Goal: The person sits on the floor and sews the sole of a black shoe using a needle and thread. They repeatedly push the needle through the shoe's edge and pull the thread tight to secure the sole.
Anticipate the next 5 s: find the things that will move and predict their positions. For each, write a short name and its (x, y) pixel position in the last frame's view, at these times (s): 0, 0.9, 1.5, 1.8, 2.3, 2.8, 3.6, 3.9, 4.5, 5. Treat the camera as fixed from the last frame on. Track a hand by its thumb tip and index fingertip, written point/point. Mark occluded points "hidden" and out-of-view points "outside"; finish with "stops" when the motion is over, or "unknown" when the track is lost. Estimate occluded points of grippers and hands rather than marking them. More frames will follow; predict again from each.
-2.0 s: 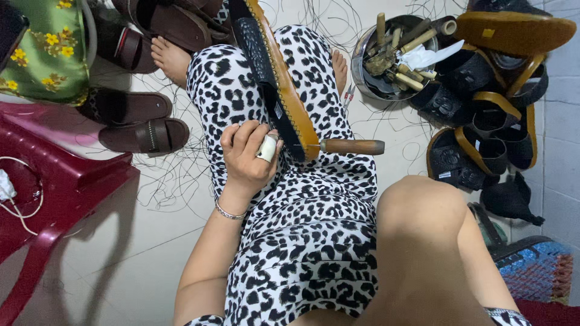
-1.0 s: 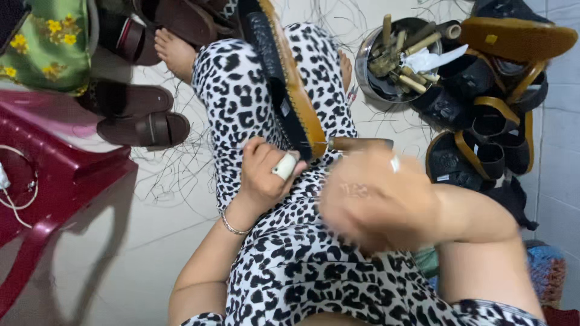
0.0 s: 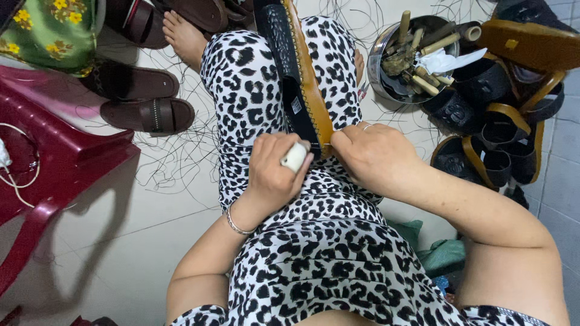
wooden-handled sewing awl: hidden hidden hidden hidden hidden (358, 166) (538, 67) (496, 83) (367, 132) hidden
black sewing thread: hidden hidden (308, 153) (308, 156) (323, 155) (338, 154) (520, 52) (467, 74) (339, 127) hidden
left hand: (312, 152)/(305, 150) (298, 142)/(298, 123) (308, 158)/(301, 130) (311, 155)/(302, 127) (318, 151)/(311, 104) (314, 147)/(309, 144) (283, 179)/(270, 188) (239, 134)/(264, 131) (231, 129)/(246, 99) (139, 128)/(132, 127)
right hand: (339, 148)/(345, 148) (412, 151)/(380, 129) (356, 151)/(340, 145) (356, 154)/(335, 141) (358, 157)/(342, 145) (355, 141)/(349, 161) (516, 53)/(524, 36) (343, 143)/(338, 117) (363, 109)/(357, 134) (367, 149)/(346, 113)

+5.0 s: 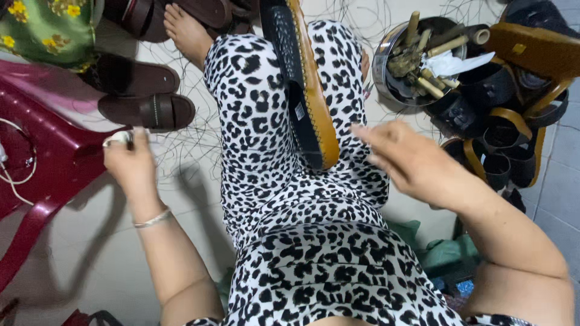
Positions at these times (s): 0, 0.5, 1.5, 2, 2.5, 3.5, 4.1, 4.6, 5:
wooden-handled sewing awl: hidden hidden hidden hidden (382, 171) (372, 155) hidden hidden hidden
black sewing thread: hidden hidden (322, 151) (376, 148) (334, 175) (189, 143) hidden hidden hidden
left hand: (139, 128)/(132, 127) (335, 170)/(314, 115) (312, 165)/(315, 152) (305, 138)/(311, 123) (291, 148)/(296, 130) (141, 123)/(168, 103) (280, 126)/(287, 117) (172, 126)/(157, 134) (330, 167)/(304, 109)
right hand: (373, 157)/(353, 121) (362, 158)/(340, 142) (341, 153)/(341, 142) (408, 158)/(384, 130) (353, 174)/(344, 180) (345, 151)/(339, 147) (352, 131)/(344, 151) (369, 145)/(350, 124) (360, 150)/(340, 138)

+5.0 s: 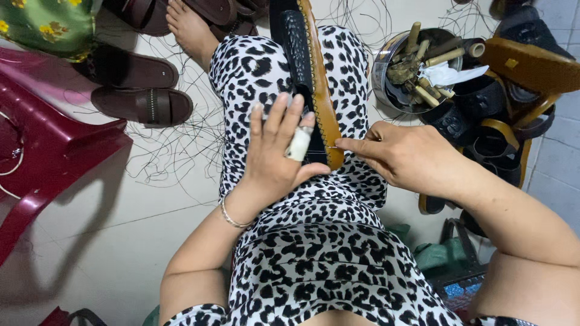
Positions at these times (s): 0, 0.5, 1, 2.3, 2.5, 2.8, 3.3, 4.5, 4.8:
black sandal with tan sole: (309, 80) (309, 79) (307, 82) (310, 85) (311, 80) (310, 81) (309, 95) (305, 93) (305, 89)
black sewing thread: hidden hidden hidden (343, 138) (350, 144) (360, 152) hidden hidden hidden
left hand: (333, 170)/(312, 112) (343, 166)/(324, 112) (335, 164)/(323, 128) (333, 143)/(324, 136) (349, 151)/(334, 132) (349, 162)/(339, 123) (189, 150)/(202, 156) (316, 193)/(280, 198) (317, 196)/(282, 201)
right hand: (364, 155)/(344, 142) (361, 157)/(344, 142) (337, 149)/(347, 146) (371, 136)/(348, 115) (372, 127)/(350, 142) (420, 135)/(396, 157) (556, 127)/(560, 112) (329, 180)/(310, 171) (323, 177)/(308, 169)

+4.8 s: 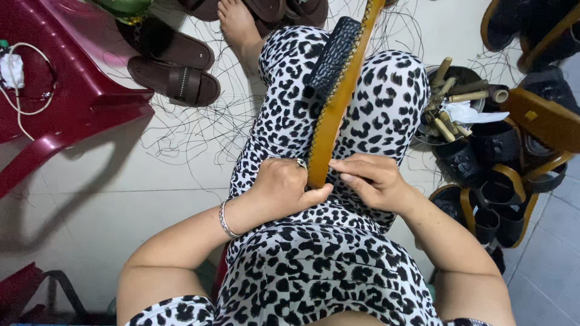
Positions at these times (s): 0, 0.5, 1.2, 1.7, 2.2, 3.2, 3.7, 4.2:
wooden-handled sewing awl: hidden hidden (338, 171) (340, 169) (344, 170) (355, 174) (360, 175) outside
left hand: (332, 192)/(296, 191) (333, 192)/(294, 191) (292, 180)/(296, 187) (259, 183)/(265, 184) (302, 166)/(304, 152) (331, 191)/(304, 132) (341, 179)/(321, 124) (335, 178)/(321, 119)
right hand: (342, 174)/(329, 163) (334, 170)/(326, 162) (334, 176)/(336, 154) (338, 176)/(336, 154) (339, 174)/(337, 148) (387, 203)/(375, 171) (384, 150)/(364, 161) (541, 253)/outside

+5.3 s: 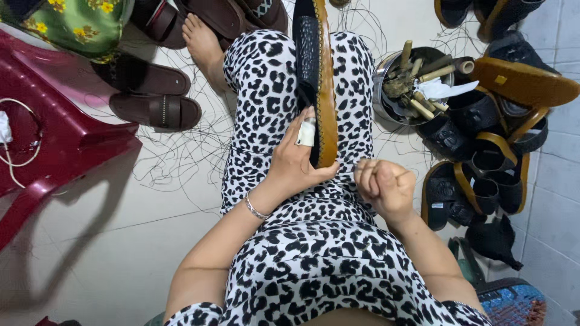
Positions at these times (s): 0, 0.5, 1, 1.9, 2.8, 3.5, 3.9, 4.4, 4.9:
black sandal with tan sole: (317, 80) (310, 75) (345, 99) (317, 105) (321, 111) (331, 104) (325, 106) (332, 106) (333, 108)
wooden-handled sewing awl: hidden hidden hidden hidden (429, 128) (406, 126) (397, 125) (384, 133) (382, 132)
left hand: (340, 162)/(317, 112) (326, 162)/(302, 106) (326, 184)/(346, 166) (313, 136)/(311, 121) (215, 131)/(214, 139) (90, 120)/(106, 125) (190, 113)/(163, 100) (338, 142)/(335, 73) (339, 139)/(336, 76)
right hand: (386, 165)/(375, 196) (439, 142)/(443, 137) (392, 56)/(396, 35) (333, 129)/(340, 132) (425, 112)/(418, 118) (346, 123)/(360, 96) (386, 114)/(411, 68) (371, 148)/(355, 127) (373, 145)/(352, 124)

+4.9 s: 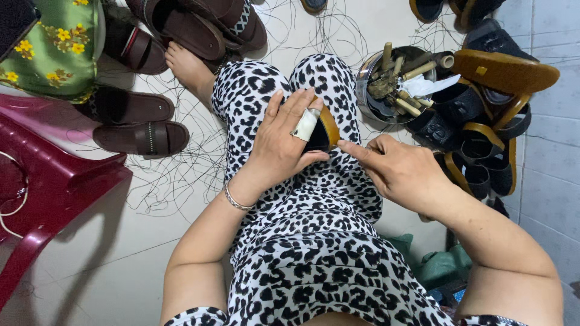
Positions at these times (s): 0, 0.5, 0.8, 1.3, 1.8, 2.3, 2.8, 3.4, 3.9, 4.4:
black sandal with tan sole: (322, 129) (323, 128) (321, 126) (312, 120) (316, 123) (312, 121) (312, 127) stops
wooden-handled sewing awl: (373, 149) (352, 143) (340, 139) (347, 148) (353, 156) (359, 164) hidden hidden (366, 151) (409, 123)
black sewing thread: hidden hidden hidden hidden hidden (336, 148) (306, 180) (313, 143) (341, 145) hidden
left hand: (332, 159)/(322, 100) (335, 152)/(324, 97) (333, 154)/(321, 95) (330, 171)/(329, 155) (321, 147)/(321, 129) (326, 149)/(312, 149) (305, 150)/(314, 149) (258, 149)/(283, 143) (198, 106)/(230, 101) (161, 132)/(172, 145)
right hand: (367, 163)/(343, 145) (362, 154)/(339, 136) (343, 143)/(336, 129) (341, 147)/(331, 127) (377, 159)/(352, 134) (355, 139)/(353, 155) (317, 165)/(311, 158) (342, 142)/(347, 117) (383, 103)/(375, 135) (395, 110)/(398, 74)

